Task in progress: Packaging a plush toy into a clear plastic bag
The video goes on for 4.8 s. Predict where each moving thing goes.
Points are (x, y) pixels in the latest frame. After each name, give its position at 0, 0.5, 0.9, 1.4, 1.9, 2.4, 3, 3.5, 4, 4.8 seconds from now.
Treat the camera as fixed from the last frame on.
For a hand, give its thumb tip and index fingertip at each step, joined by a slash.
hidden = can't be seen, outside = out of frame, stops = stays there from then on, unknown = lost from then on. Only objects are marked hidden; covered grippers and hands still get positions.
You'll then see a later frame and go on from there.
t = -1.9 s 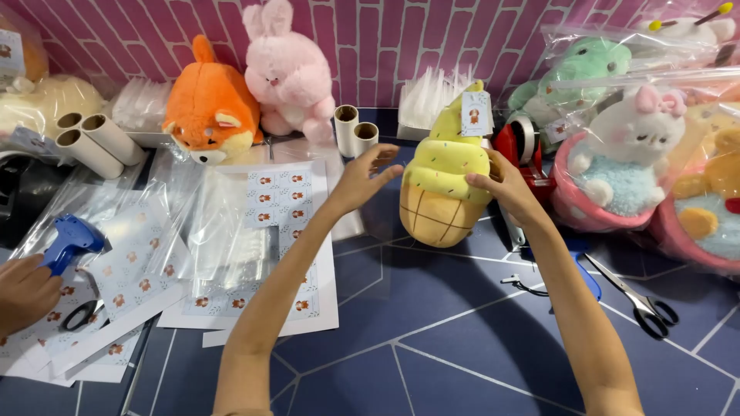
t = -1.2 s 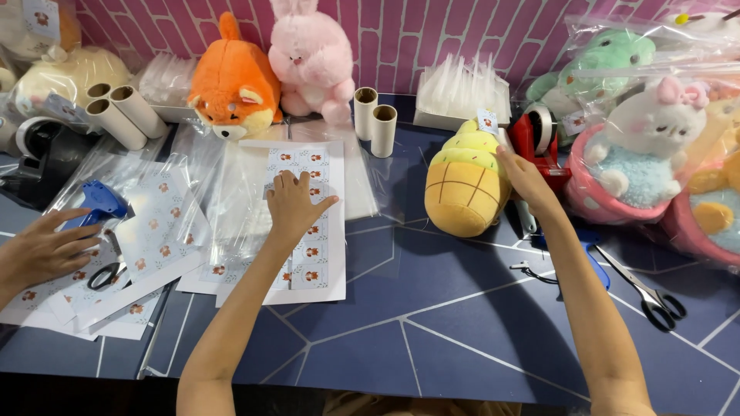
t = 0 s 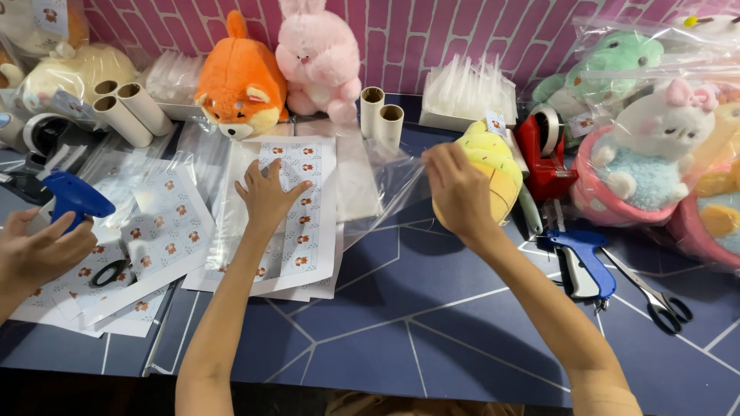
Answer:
yellow ice cream cone plush toy: (486, 173) (486, 173) (486, 173) (486, 173) (486, 173) (486, 173) (486, 173) (486, 173) (476, 184) (471, 185)
clear plastic zip bag: (372, 187) (503, 139) (570, 134) (492, 142) (416, 191) (412, 178) (434, 183) (443, 178) (422, 176) (403, 175)
left hand: (309, 181)/(278, 163) (322, 168)/(309, 142) (469, 193)/(473, 136) (353, 133)/(357, 142) (322, 166)/(320, 169) (324, 103)/(324, 80) (472, 192)/(475, 186) (443, 167)/(452, 161) (428, 171)/(437, 173) (407, 171)/(416, 172)
right hand: (428, 160)/(427, 159) (600, 32)/(627, 22) outside (670, 44)/(686, 9) (532, 159)/(515, 134) (516, 185)/(516, 133) (502, 188)/(489, 157) (506, 173)/(516, 134) (504, 126)/(494, 97) (496, 124)/(498, 115)

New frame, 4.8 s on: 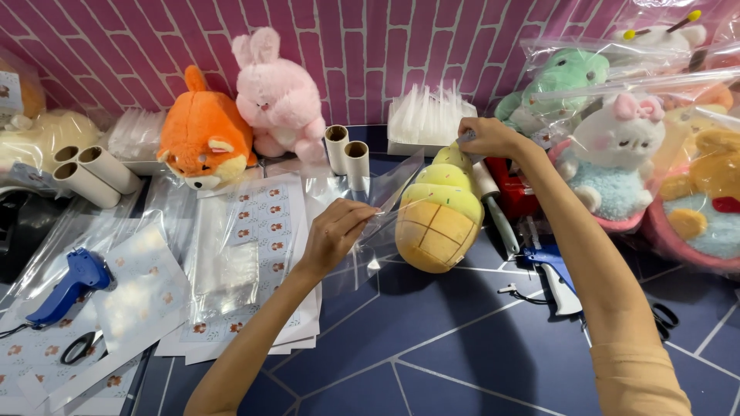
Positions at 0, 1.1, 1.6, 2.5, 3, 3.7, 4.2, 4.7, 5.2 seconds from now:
yellow ice cream cone plush toy: (441, 211) (519, 266) (522, 254) (490, 259) (477, 251) (470, 251) (459, 240) (451, 248) (403, 168)
clear plastic zip bag: (368, 214) (392, 227) (405, 240) (394, 229) (393, 216) (392, 230) (383, 217) (385, 229) (364, 230)
left hand: (368, 213)/(376, 213) (406, 246)/(394, 251) (427, 279)/(412, 270) (407, 263)/(418, 232) (408, 263)/(426, 227) (425, 252)/(433, 218) (427, 281)/(417, 212) (420, 254)/(422, 228) (392, 224)/(349, 181)
right hand: (458, 149)/(459, 140) (580, 261)/(550, 244) (595, 247)/(562, 224) (543, 249)/(526, 256) (534, 240)/(514, 242) (510, 235)/(512, 254) (513, 232)/(511, 257) (493, 218)/(492, 261) (449, 217)/(444, 195)

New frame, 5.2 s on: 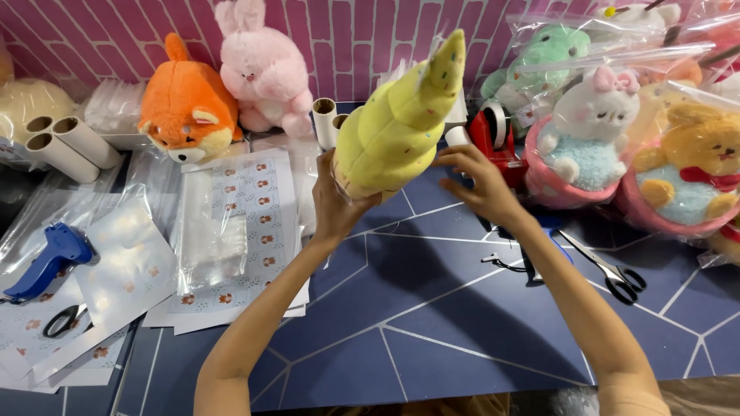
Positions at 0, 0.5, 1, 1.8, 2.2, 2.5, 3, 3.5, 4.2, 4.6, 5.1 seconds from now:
yellow ice cream cone plush toy: (391, 133) (366, 121) (380, 121) (409, 119) (415, 120) (413, 120) (406, 129) (403, 133) (387, 165) stops
clear plastic zip bag: (353, 196) (350, 207) (374, 218) (387, 216) (387, 206) (397, 177) (402, 144) (403, 119) (392, 142) (390, 140) (390, 133)
left hand: (381, 190)/(338, 148) (368, 174)/(326, 134) (372, 175)/(348, 142) (399, 184)/(350, 110) (391, 153)/(362, 91) (390, 129)/(359, 64) (400, 64)/(363, 3) (374, 34)/outside (371, 57)/(377, 41) (370, 58)/(363, 46) (334, 45)/(362, 25)
right hand: (436, 184)/(431, 163) (408, 176)/(409, 177) (435, 172)/(452, 96) (469, 141)/(466, 102) (472, 128)/(462, 97) (464, 101)/(469, 104) (449, 55)/(466, 50) (488, 14)/outside (454, 54)/(445, 47) (434, 45)/(430, 41) (396, 53)/(402, 56)

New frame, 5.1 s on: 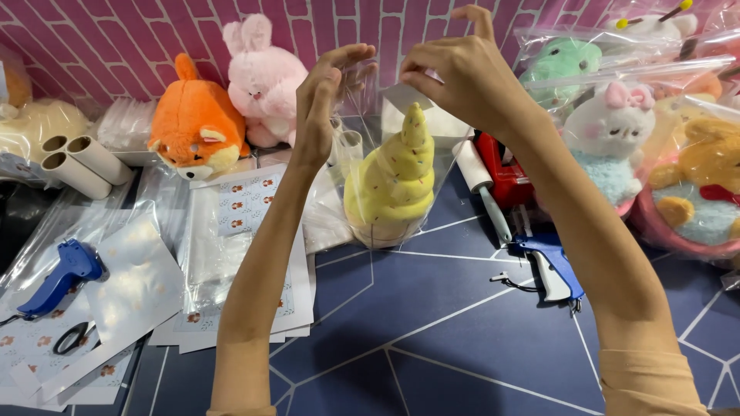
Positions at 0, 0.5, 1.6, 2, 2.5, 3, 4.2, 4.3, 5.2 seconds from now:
yellow ice cream cone plush toy: (391, 183) (388, 182) (406, 187) (395, 190) (406, 172) (401, 163) (451, 220) (438, 208) (422, 199)
clear plastic zip bag: (393, 156) (390, 151) (414, 150) (414, 146) (419, 145) (427, 137) (485, 177) (468, 154) (421, 145)
left hand: (335, 71)/(364, 50) (290, 69)/(316, 26) (327, 110)/(336, 99) (364, 228)/(352, 158) (378, 209)/(349, 152) (393, 212)/(363, 160) (422, 227)/(398, 155) (413, 210)/(384, 160) (381, 178)/(377, 157)
right hand: (399, 77)/(405, 79) (467, 95)/(468, 69) (456, 190)/(453, 131) (440, 192)/(435, 179) (436, 204)/(435, 178) (449, 176)/(450, 173) (486, 151)/(452, 160) (493, 138)/(451, 152) (451, 181)/(456, 155)

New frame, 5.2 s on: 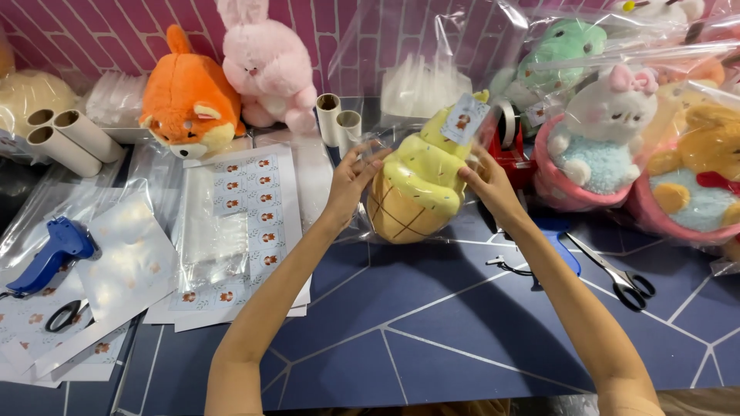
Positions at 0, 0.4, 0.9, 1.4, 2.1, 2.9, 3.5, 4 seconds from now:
yellow ice cream cone plush toy: (421, 183) (421, 169) (427, 176) (430, 173) (424, 163) (425, 179) (423, 176) (432, 167)
clear plastic zip bag: (422, 127) (417, 125) (427, 130) (429, 133) (427, 125) (432, 128) (435, 128) (440, 135)
left hand: (380, 160)/(376, 140) (411, 167)/(395, 134) (397, 150)/(396, 143) (394, 223)/(377, 158) (399, 159)/(382, 140) (357, 111)/(373, 116) (350, 67)/(368, 79) (345, 52)/(364, 62)
right hand: (451, 165)/(457, 138) (459, 152)/(460, 141) (461, 149)/(452, 155) (463, 155)/(457, 145) (465, 161)/(466, 137) (519, 130)/(501, 112) (554, 84)/(520, 93) (579, 50)/(545, 75)

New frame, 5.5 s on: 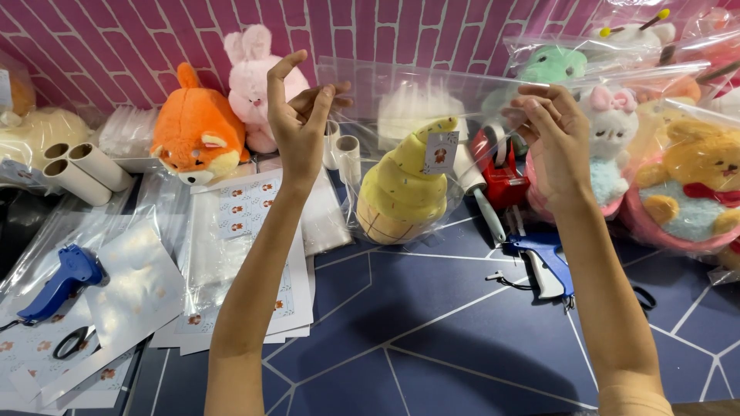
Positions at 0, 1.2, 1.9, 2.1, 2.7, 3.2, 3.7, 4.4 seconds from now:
yellow ice cream cone plush toy: (406, 187) (438, 178) (435, 176) (442, 183) (438, 205) (409, 235) (400, 224) (421, 181)
clear plastic zip bag: (416, 150) (447, 140) (442, 139) (436, 139) (425, 167) (416, 206) (402, 195) (427, 158)
left hand: (328, 87)/(307, 59) (370, 59)/(367, 42) (368, 63)/(324, 38) (446, 133)/(449, 129) (453, 163)/(458, 162) (376, 122)/(390, 133) (336, 96)/(344, 104) (361, 93)/(361, 75)
right hand: (524, 102)/(521, 93) (570, 117)/(599, 123) (560, 111)/(562, 112) (549, 118)/(551, 119) (482, 172)/(489, 141) (484, 153)/(502, 100) (483, 157)/(483, 160) (536, 108)/(519, 120)

